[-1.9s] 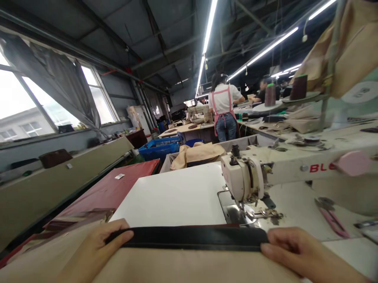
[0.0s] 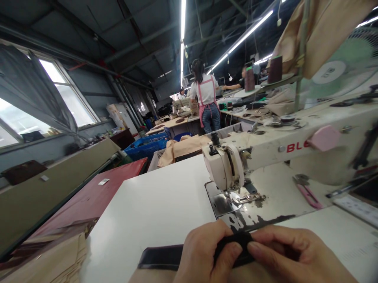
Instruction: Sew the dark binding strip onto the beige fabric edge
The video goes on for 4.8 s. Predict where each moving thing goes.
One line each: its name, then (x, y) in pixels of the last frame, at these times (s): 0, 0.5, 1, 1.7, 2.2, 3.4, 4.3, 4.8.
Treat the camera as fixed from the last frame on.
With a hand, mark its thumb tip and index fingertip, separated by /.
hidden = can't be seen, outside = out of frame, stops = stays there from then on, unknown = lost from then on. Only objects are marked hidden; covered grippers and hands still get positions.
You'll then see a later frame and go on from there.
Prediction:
beige fabric piece with dark binding: (236, 275) (238, 278) (229, 271) (211, 237) (208, 236) (203, 259) (197, 256) (197, 251)
left hand: (234, 247)/(234, 251) (236, 249)/(231, 256) (236, 238)/(229, 247) (226, 203)/(226, 207) (224, 201)/(225, 201) (216, 227)/(215, 211) (266, 280)/outside (230, 225)/(228, 203)

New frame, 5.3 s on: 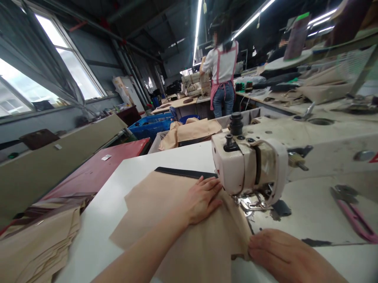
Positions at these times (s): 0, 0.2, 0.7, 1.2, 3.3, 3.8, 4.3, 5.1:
beige fabric piece with dark binding: (183, 220) (182, 211) (181, 204) (211, 257) (212, 254) (208, 248) (203, 236) (195, 196)
left hand: (222, 202)/(223, 195) (218, 191)/(218, 189) (207, 176)/(208, 172) (211, 253)/(198, 211) (221, 228)/(223, 204) outside/(229, 269) outside (241, 233)/(242, 229)
right hand: (275, 260)/(248, 253) (266, 240)/(242, 233) (260, 237)/(240, 218) outside unknown

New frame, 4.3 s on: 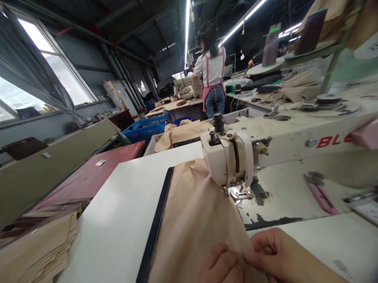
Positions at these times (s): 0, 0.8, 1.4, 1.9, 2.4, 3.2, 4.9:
beige fabric piece with dark binding: (198, 224) (190, 190) (189, 186) (193, 237) (192, 227) (182, 224) (179, 228)
left hand: (243, 266)/(248, 275) (230, 218)/(231, 215) (192, 190)/(193, 180) (207, 256)/(214, 233) (250, 227)/(253, 226) (222, 198)/(224, 201) (224, 232)/(233, 225)
right hand: (235, 255)/(249, 267) (251, 238)/(236, 214) (266, 248)/(249, 219) (258, 252)/(254, 244) (257, 240)/(270, 250) (245, 241)/(233, 226) unknown

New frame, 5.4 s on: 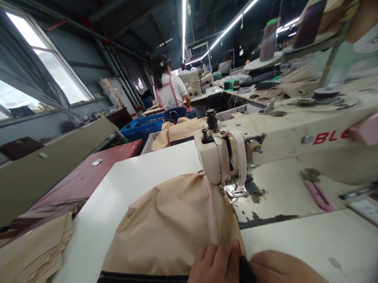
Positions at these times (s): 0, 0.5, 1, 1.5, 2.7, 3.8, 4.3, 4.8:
beige fabric piece with dark binding: (174, 228) (171, 212) (170, 195) (170, 192) (171, 188) stops
left hand: (231, 259)/(235, 244) (231, 223)/(232, 215) (224, 205)/(227, 200) stops

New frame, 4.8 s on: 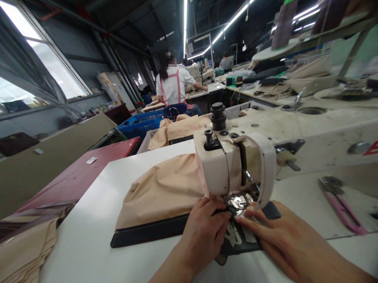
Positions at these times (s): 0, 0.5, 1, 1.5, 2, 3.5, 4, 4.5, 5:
beige fabric piece with dark binding: (164, 198) (163, 195) (162, 194) (147, 233) outside outside outside outside outside
left hand: (227, 221)/(235, 218) (224, 211)/(230, 215) (221, 203)/(224, 209) (216, 215)/(215, 203) outside/(217, 275) outside outside outside (225, 235)/(223, 241)
right hand: (264, 232)/(236, 219) (260, 230)/(233, 213) (262, 232)/(238, 221) (267, 241)/(239, 230) outside outside outside outside (261, 272)/(232, 252)

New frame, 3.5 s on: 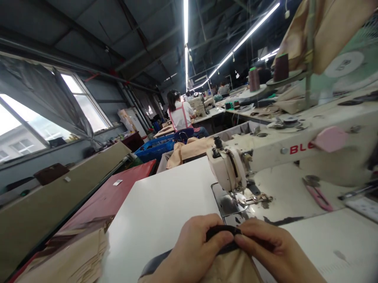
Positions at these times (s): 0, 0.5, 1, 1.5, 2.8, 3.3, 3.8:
beige fabric piece with dark binding: (219, 266) (220, 261) (221, 263) (207, 248) (206, 240) (207, 237) (210, 232)
left hand: (226, 234)/(227, 245) (236, 233)/(232, 249) (231, 236)/(226, 242) (235, 216)/(234, 219) (232, 203)/(233, 203) (230, 201)/(231, 202) (223, 193)/(225, 194)
right hand: (237, 240)/(232, 245) (242, 237)/(232, 235) (244, 239)/(232, 230) (255, 226)/(240, 223) (249, 209)/(239, 213) (249, 211)/(241, 217) (250, 208)/(236, 211)

